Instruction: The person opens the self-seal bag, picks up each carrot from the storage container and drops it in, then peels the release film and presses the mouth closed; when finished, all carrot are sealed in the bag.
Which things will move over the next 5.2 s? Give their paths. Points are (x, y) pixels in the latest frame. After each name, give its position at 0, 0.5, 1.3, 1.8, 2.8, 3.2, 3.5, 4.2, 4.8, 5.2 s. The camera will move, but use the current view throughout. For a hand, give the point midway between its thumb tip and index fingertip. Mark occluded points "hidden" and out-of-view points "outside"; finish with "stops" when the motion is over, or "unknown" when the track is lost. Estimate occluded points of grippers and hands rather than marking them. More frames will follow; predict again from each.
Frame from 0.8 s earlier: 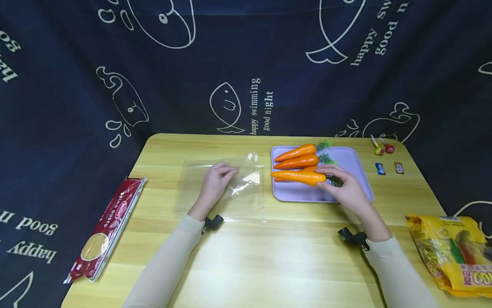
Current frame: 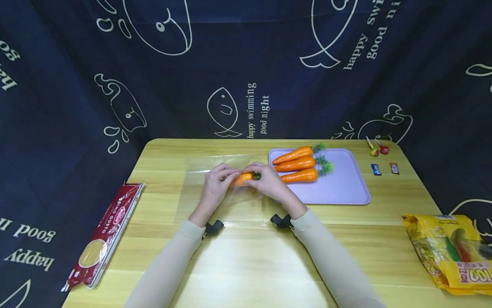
orange carrot with green top: (240, 180) (231, 192) (231, 192) (231, 192) (231, 192) (231, 192) (231, 192) (231, 192) (231, 192) (227, 188)
orange carrot with green top: (299, 176) (299, 176) (297, 175) (285, 170) (242, 179) (239, 181) (239, 181) (239, 181) (239, 181) (227, 174)
left hand: (244, 173) (242, 171) (239, 171) (239, 170) (242, 173) (243, 173) (245, 174) (255, 162) (264, 170) (250, 150)

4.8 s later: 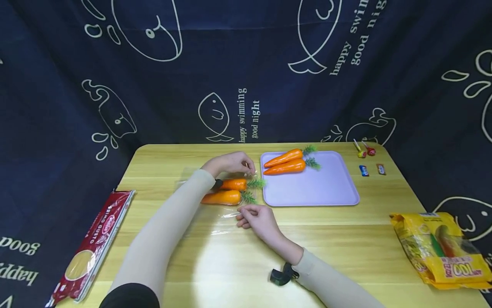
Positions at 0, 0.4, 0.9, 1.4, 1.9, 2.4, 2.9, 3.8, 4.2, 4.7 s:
orange carrot with green top: (223, 198) (219, 192) (237, 175) (272, 197) (271, 190) (266, 191) (253, 194) (256, 195) (257, 194) (256, 183)
orange carrot with green top: (232, 185) (219, 177) (224, 169) (254, 196) (254, 191) (251, 192) (245, 196) (248, 196) (248, 196) (241, 186)
clear self-seal plastic bag: (217, 197) (218, 185) (234, 159) (252, 179) (254, 174) (254, 174) (248, 181) (249, 180) (249, 179) (243, 168)
thin clear release film strip: hidden hidden hidden hidden hidden hidden hidden hidden (252, 142) (269, 131)
left hand: (255, 173) (241, 154) (216, 122) (222, 137) (230, 137) (235, 136) (242, 139) (249, 143) (251, 144) (230, 136)
right hand: (242, 211) (240, 197) (265, 164) (294, 147) (296, 143) (295, 138) (250, 138) (251, 139) (257, 136) (291, 126)

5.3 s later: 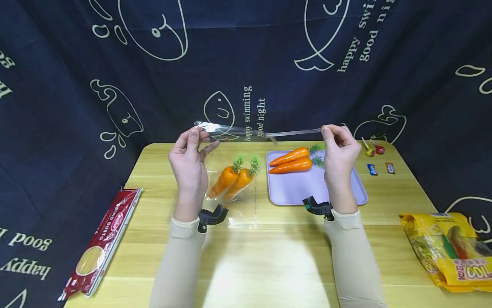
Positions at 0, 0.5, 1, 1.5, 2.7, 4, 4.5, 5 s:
orange carrot with green top: (240, 183) (228, 182) (227, 181) (229, 182) (283, 206) (285, 201) (278, 201) (280, 199)
orange carrot with green top: (224, 181) (214, 181) (214, 180) (216, 180) (266, 205) (268, 201) (261, 199) (264, 196)
clear self-seal plastic bag: (229, 164) (222, 164) (222, 163) (223, 164) (257, 187) stops
thin clear release film strip: (294, 133) (342, 148) (352, 181) stops
left hand: (204, 129) (194, 127) (195, 128) (199, 128) (233, 140) (243, 152) (241, 151) (253, 160)
right hand: (328, 127) (363, 139) (380, 160) (400, 157) (293, 146) (303, 155) (301, 160) (300, 159)

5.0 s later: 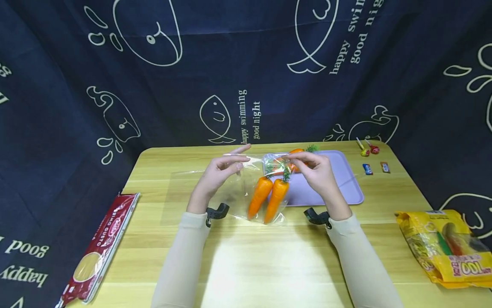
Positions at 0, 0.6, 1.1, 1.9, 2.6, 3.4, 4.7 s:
orange carrot with green top: (276, 199) (273, 197) (280, 193) (289, 212) (292, 241) (288, 245) (288, 245)
orange carrot with green top: (260, 197) (258, 194) (263, 192) (268, 213) (273, 242) (269, 245) (269, 245)
clear self-seal plastic bag: (256, 188) (258, 184) (262, 182) (266, 199) (275, 234) (272, 236) (272, 236)
clear self-seal plastic bag: (211, 197) (211, 197) (211, 197) (211, 197) (211, 197) (214, 193) (219, 178)
left hand: (249, 162) (259, 155) (261, 156) (251, 162) (246, 192) (239, 188) (240, 168)
right hand: (294, 159) (278, 157) (285, 156) (299, 159) (293, 186) (314, 160) (306, 165)

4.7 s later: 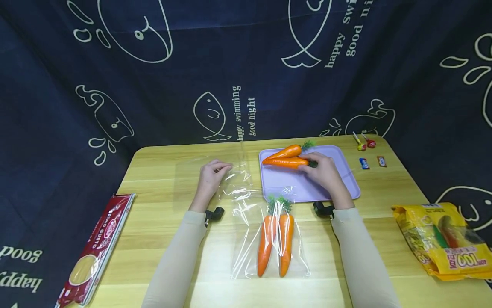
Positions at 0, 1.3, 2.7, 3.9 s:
orange carrot with green top: (288, 163) (237, 168) (235, 177) (235, 177)
orange carrot with green top: (285, 153) (285, 153) (285, 153) (243, 161)
right hand: (303, 161) (246, 164) (299, 148) (255, 156)

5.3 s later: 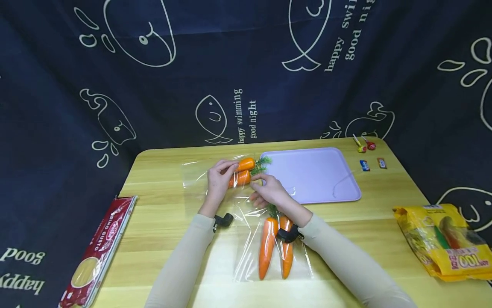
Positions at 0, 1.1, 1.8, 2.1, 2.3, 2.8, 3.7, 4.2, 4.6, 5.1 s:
orange carrot with green top: (237, 180) (237, 180) (249, 167) (270, 148) (279, 160) (279, 163) (275, 176) (276, 177) (274, 176) (272, 174)
orange carrot with green top: (241, 166) (241, 166) (232, 163) (252, 149) (260, 165) (261, 167) (260, 174) (259, 174) (259, 172) (257, 170)
clear self-seal plastic bag: (219, 181) (220, 183) (242, 146) (253, 133) (257, 148) (263, 154) (268, 156) (269, 156) (268, 157) (264, 156)
left hand: (241, 163) (252, 157) (230, 111) (222, 102) (223, 111) (237, 126) (248, 129) (252, 130) (252, 130) (240, 126)
right hand: (254, 182) (253, 192) (272, 152) (289, 123) (296, 119) (299, 126) (248, 126) (252, 127) (255, 125) (266, 114)

